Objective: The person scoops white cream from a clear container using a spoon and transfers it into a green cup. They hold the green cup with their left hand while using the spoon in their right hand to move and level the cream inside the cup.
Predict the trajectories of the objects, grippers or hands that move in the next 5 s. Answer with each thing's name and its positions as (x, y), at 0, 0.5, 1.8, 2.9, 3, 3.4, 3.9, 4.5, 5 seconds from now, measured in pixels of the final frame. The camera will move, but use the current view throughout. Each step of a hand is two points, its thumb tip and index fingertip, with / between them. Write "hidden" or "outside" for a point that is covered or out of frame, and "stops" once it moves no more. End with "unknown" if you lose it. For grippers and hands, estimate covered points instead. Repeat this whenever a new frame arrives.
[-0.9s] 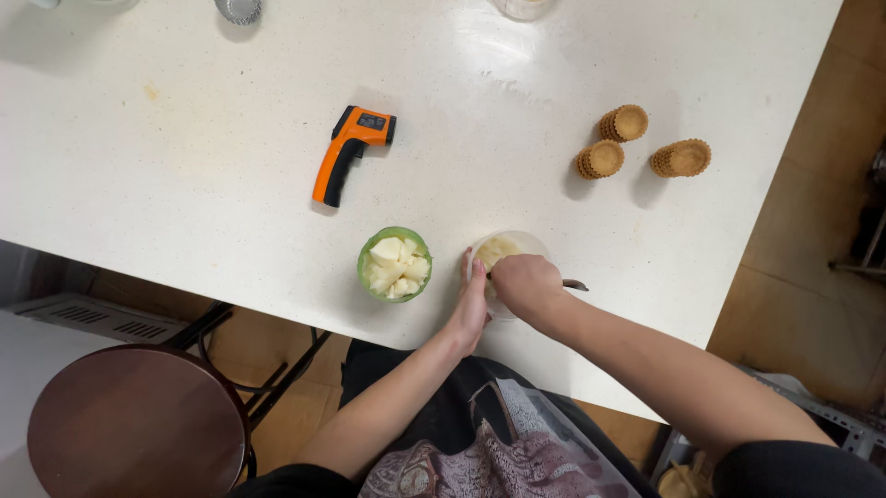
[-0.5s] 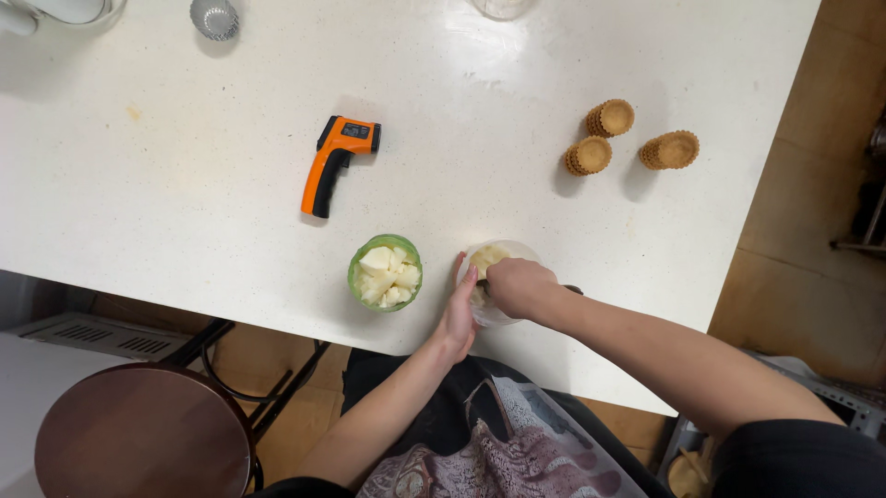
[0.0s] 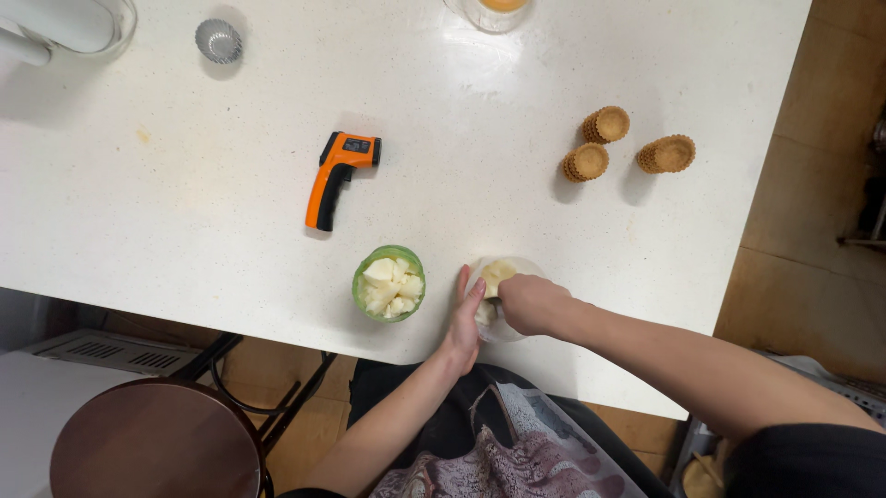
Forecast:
metal spoon: (521, 303) (541, 285) (533, 296) (520, 286) (524, 287) (522, 301) (463, 344) (469, 344) (452, 322)
clear plastic container of cream: (504, 295) (500, 280) (500, 273) (498, 279) (499, 280) (496, 275) (497, 265) stops
left hand: (479, 282)/(466, 269) (475, 282)/(464, 268) (438, 278)/(463, 267) (464, 271)/(459, 260) (463, 271)/(459, 260) (442, 281)/(473, 279) (424, 349)/(400, 310) (407, 325)/(399, 306) (371, 309)/(363, 287)
right hand: (515, 308)/(512, 311) (528, 295)/(527, 294) (519, 300)/(524, 314) (503, 294)/(505, 291) (502, 294)/(506, 293) (509, 306)/(512, 316) (441, 339)/(445, 352) (446, 333)/(446, 345) (440, 320)/(431, 315)

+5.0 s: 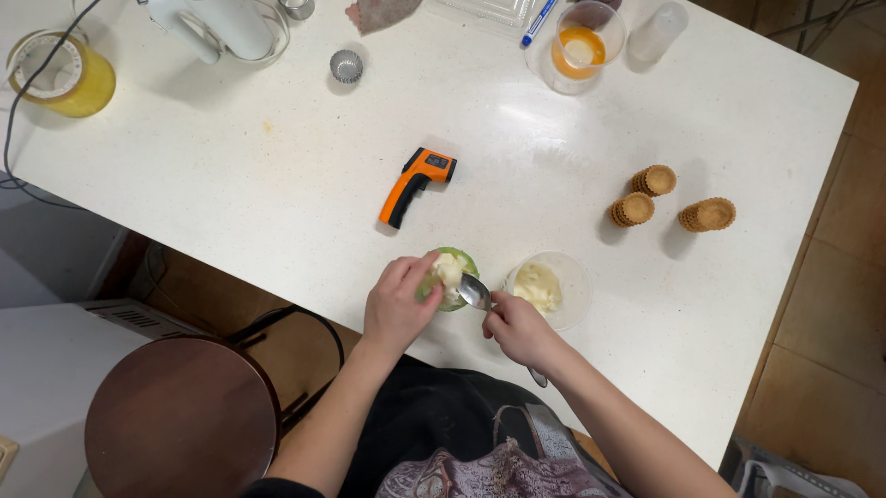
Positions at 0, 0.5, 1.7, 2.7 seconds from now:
metal spoon: (501, 325) (497, 312) (609, 332) (572, 290)
left hand: (440, 288)/(437, 268) (435, 296)/(434, 272) (473, 313)/(459, 272) (417, 337)/(401, 310)
right hand: (492, 318)/(484, 315) (500, 328)/(492, 291) (611, 354)/(611, 318) (533, 380)/(523, 357)

